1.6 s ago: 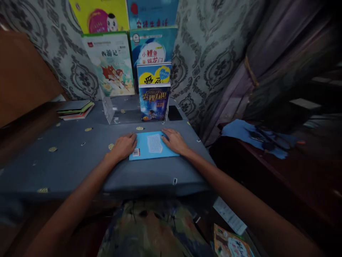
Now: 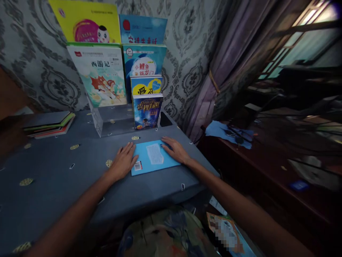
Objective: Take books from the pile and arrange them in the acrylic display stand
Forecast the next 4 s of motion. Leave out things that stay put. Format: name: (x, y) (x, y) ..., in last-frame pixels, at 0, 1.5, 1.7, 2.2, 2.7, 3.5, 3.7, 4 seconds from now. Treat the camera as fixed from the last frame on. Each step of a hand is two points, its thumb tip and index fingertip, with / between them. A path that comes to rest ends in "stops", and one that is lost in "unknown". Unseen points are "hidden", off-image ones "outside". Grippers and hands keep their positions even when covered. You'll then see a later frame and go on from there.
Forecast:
light blue book with a girl on the cover: (153, 156) (154, 144) (153, 139) (151, 153) (152, 156) (152, 156) (142, 161) (139, 159)
left hand: (137, 156)/(136, 146) (145, 147)/(145, 153) (143, 139)/(140, 148) (141, 147)/(136, 156) (135, 143)/(139, 141) (139, 145)/(137, 143) (138, 145)/(137, 141) (146, 145)/(141, 142)
right hand: (163, 146)/(159, 140) (172, 133)/(165, 137) (169, 134)/(164, 133) (160, 141)/(164, 147) (146, 148)/(140, 141) (161, 135)/(155, 134) (159, 136)/(154, 136) (158, 137)/(153, 138)

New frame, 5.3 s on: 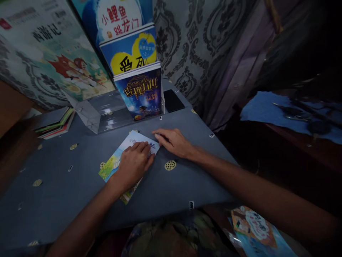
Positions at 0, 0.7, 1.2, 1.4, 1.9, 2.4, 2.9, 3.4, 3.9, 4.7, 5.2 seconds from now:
light blue book with a girl on the cover: (130, 163) (135, 154) (136, 152) (136, 152) (136, 152) (134, 152) (133, 155) (135, 154) (139, 152) (136, 155) (136, 154)
left hand: (152, 153)/(150, 149) (128, 160)/(128, 153) (152, 179)/(150, 163) (151, 177)/(153, 166) (150, 176)/(152, 169) (127, 177)/(129, 166) (140, 189)/(143, 178) (125, 162)/(125, 157) (118, 153)/(116, 145) (115, 152)/(117, 143) (114, 151)/(112, 139)
right hand: (155, 136)/(149, 135) (151, 129)/(145, 130) (150, 136)/(144, 134) (150, 143)/(143, 141) (147, 168)/(142, 155) (155, 180)/(148, 164) (161, 163)/(152, 153) (136, 174)/(127, 165) (134, 138)/(130, 130) (130, 141)/(132, 129) (131, 139)/(133, 128)

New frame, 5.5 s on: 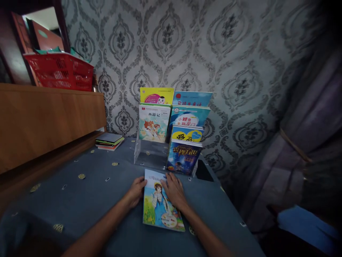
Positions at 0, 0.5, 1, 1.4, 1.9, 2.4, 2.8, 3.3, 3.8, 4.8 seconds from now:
light blue book with a girl on the cover: (161, 198) (152, 191) (155, 178) (157, 182) (159, 180) (157, 173) (152, 161) (149, 148) (154, 133) (151, 135)
left hand: (149, 180)/(149, 177) (144, 170)/(143, 170) (140, 166)/(141, 165) (143, 175)/(142, 170) (147, 174)/(146, 172) (144, 170)/(143, 169) (143, 160)/(141, 158) (141, 149)/(140, 147) (140, 132)/(140, 128) (139, 136)/(139, 133)
right hand: (162, 181)/(165, 174) (163, 173)/(159, 172) (166, 177)/(161, 170) (167, 182)/(164, 176) (170, 178)/(165, 176) (167, 170)/(166, 169) (162, 162)/(160, 161) (161, 147)/(156, 145) (163, 134)/(160, 132) (161, 135)/(159, 133)

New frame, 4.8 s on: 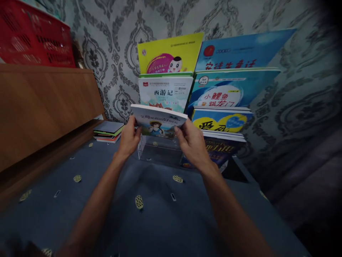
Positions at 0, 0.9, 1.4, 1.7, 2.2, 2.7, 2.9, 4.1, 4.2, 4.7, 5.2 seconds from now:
light blue book with a girl on the cover: (158, 124) (156, 130) stops
plain gray notebook: (109, 126) (109, 126) (109, 126) (109, 126) (109, 126) (110, 127) (110, 128) (110, 157) (110, 157) (114, 169) (140, 194)
left hand: (140, 128)/(140, 125) (141, 133)/(141, 130) (141, 133)/(141, 130) (139, 132)/(141, 127) (119, 138)/(121, 134) (118, 130)/(116, 131) (118, 132)/(115, 134) (107, 153)/(106, 149) (106, 150)/(102, 146) (110, 159)/(109, 153) (126, 181)/(127, 171)
right hand: (175, 128)/(171, 124) (171, 132)/(168, 128) (173, 131)/(169, 126) (171, 131)/(168, 129) (138, 171)/(131, 170) (129, 202)/(129, 203) (129, 203)/(129, 204) (129, 200)/(127, 204) (129, 201)/(127, 204) (134, 200)/(129, 197) (147, 222)/(145, 211)

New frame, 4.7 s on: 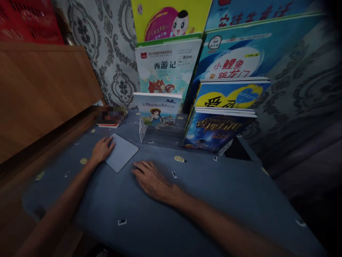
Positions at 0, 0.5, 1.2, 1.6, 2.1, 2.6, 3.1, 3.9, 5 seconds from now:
plain gray notebook: (118, 151) (144, 172) (199, 193) (197, 194) (197, 194) (197, 194) (197, 194) (197, 194) (210, 174)
left hand: (113, 142)/(112, 138) (130, 161)/(130, 153) (163, 173)/(170, 170) (161, 171)/(168, 166) (165, 177)/(168, 162) (173, 190)/(174, 166) (173, 189)/(175, 169) (224, 229)/(235, 218) (210, 153)/(202, 137)
right hand: (138, 177)/(133, 175) (150, 195)/(148, 185) (176, 207)/(168, 204) (168, 201)/(157, 195) (168, 184)/(161, 180) (180, 184)/(173, 166) (222, 182)/(209, 167) (222, 183)/(208, 172) (235, 194)/(222, 191)

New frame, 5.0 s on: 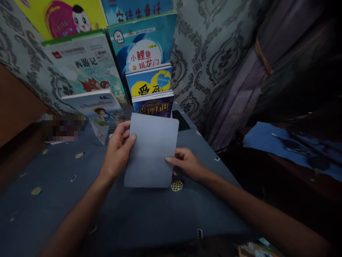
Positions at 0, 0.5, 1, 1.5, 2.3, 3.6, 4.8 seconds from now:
plain gray notebook: (151, 150) (154, 167) (155, 168) (152, 169) (156, 170) stops
left hand: (138, 134)/(136, 123) (143, 159)/(138, 143) (153, 159)/(156, 160) (165, 154)/(154, 163) (159, 159)/(160, 160) (148, 164)/(146, 153) (162, 170)/(170, 163)
right hand: (166, 158)/(164, 160) (159, 167)/(161, 163) (163, 159)/(159, 157) (159, 164)/(154, 148) (161, 155)/(155, 156) (143, 157)/(135, 149) (164, 150)/(157, 142)

